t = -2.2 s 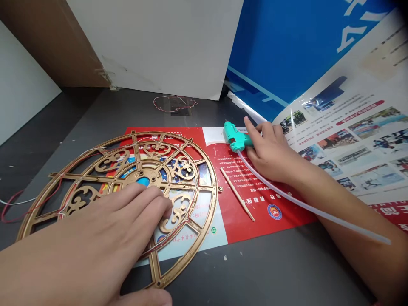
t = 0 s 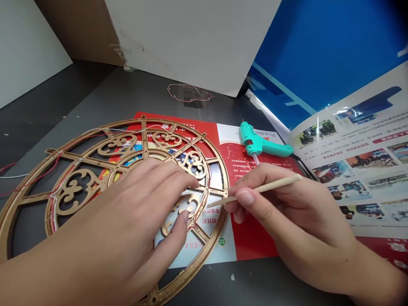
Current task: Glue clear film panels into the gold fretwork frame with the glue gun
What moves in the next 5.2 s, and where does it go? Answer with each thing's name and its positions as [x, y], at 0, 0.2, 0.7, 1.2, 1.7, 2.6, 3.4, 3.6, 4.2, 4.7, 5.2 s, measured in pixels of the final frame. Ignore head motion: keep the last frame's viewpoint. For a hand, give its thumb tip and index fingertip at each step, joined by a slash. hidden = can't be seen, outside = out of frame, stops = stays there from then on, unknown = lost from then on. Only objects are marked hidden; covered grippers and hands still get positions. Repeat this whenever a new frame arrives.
wooden stick: [254, 191] [250, 197] [241, 206] [241, 207] [244, 195] [242, 203] [247, 189] [241, 194] [239, 195] [242, 182] [240, 183]
left hand: [185, 206]/[198, 195] [186, 201]/[198, 195] [178, 203]/[194, 198] [181, 200]/[196, 196] [179, 232]/[189, 203] [180, 203]/[195, 196] [180, 204]/[195, 198] [182, 199]/[197, 196] unknown
right hand: [217, 201]/[238, 220] [212, 204]/[234, 228] [202, 223]/[222, 238] [202, 219]/[225, 242] [213, 193]/[232, 223] [210, 204]/[232, 237] [215, 186]/[232, 216] [212, 193]/[235, 223] [211, 192]/[234, 225] [213, 177]/[228, 205] [213, 181]/[227, 206]

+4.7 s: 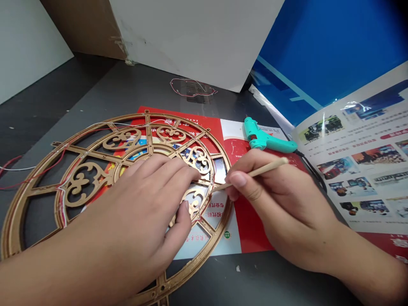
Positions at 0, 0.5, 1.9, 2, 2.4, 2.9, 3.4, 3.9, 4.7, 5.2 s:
wooden stick: [250, 175] [247, 176] [246, 183] [247, 184] [278, 166] [257, 181] [246, 186] [266, 173] [249, 199] [243, 204]
left hand: [191, 205]/[197, 193] [187, 198]/[199, 192] [192, 218]/[196, 196] [191, 219]/[196, 197] [187, 192]/[200, 188] [182, 218]/[200, 219] [183, 221]/[205, 213] [182, 216]/[208, 211] [181, 217]/[196, 224] [180, 223]/[196, 230]
right hand: [219, 171]/[234, 198] [219, 175]/[233, 200] [219, 181]/[232, 209] [218, 181]/[231, 208] [242, 158]/[255, 189] [223, 180]/[240, 203] [216, 186]/[239, 211] [231, 168]/[250, 199] [234, 200]/[247, 223] [229, 194]/[228, 224]

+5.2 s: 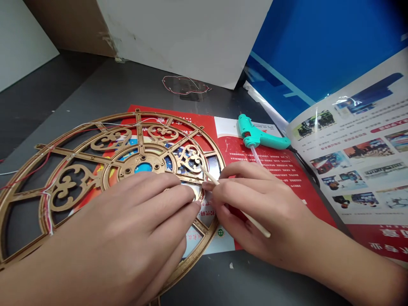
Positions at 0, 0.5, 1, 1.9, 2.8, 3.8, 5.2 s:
wooden stick: [236, 202] [273, 180] [245, 193] [247, 186] [246, 187] [257, 182] [238, 188]
left hand: [173, 224]/[189, 230] [184, 255]/[193, 232] [182, 221]/[200, 216] [175, 222]/[195, 224] [177, 236]/[196, 214] [175, 238]/[195, 215] unknown
right hand: [222, 193]/[221, 223] [233, 178]/[229, 193] [218, 192]/[226, 221] [212, 193]/[225, 216] [213, 189]/[227, 218] [230, 172]/[236, 209] [211, 187]/[227, 218]

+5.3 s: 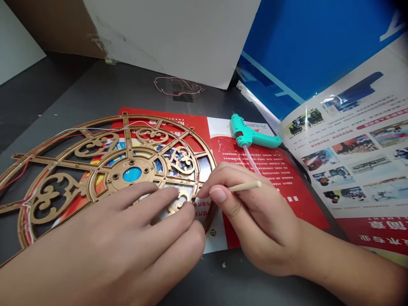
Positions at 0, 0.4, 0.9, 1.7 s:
wooden stick: [228, 190] [242, 181] [241, 194] [248, 177]
round gold fretwork frame: [132, 174] [135, 174] [128, 183] [125, 178]
left hand: [172, 255]/[181, 233] [172, 276]/[193, 235] [186, 259]/[195, 240] [147, 239]/[184, 236]
right hand: [203, 187]/[213, 216] [217, 169]/[223, 208] [202, 205]/[201, 225] [226, 166]/[228, 202]

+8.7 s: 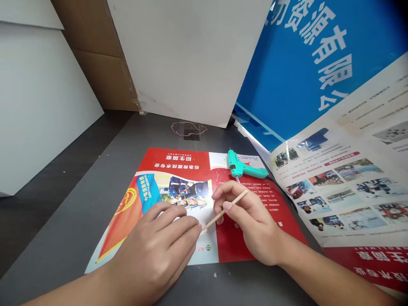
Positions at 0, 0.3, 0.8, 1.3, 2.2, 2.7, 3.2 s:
left hand: [193, 230]/[200, 236] [193, 230]/[198, 239] [193, 233]/[190, 250] [191, 233]/[185, 251] unknown
right hand: [215, 201]/[212, 202] [214, 202]/[212, 201] [211, 206]/[209, 208] [218, 202]/[214, 201] [222, 201]/[218, 198] stops

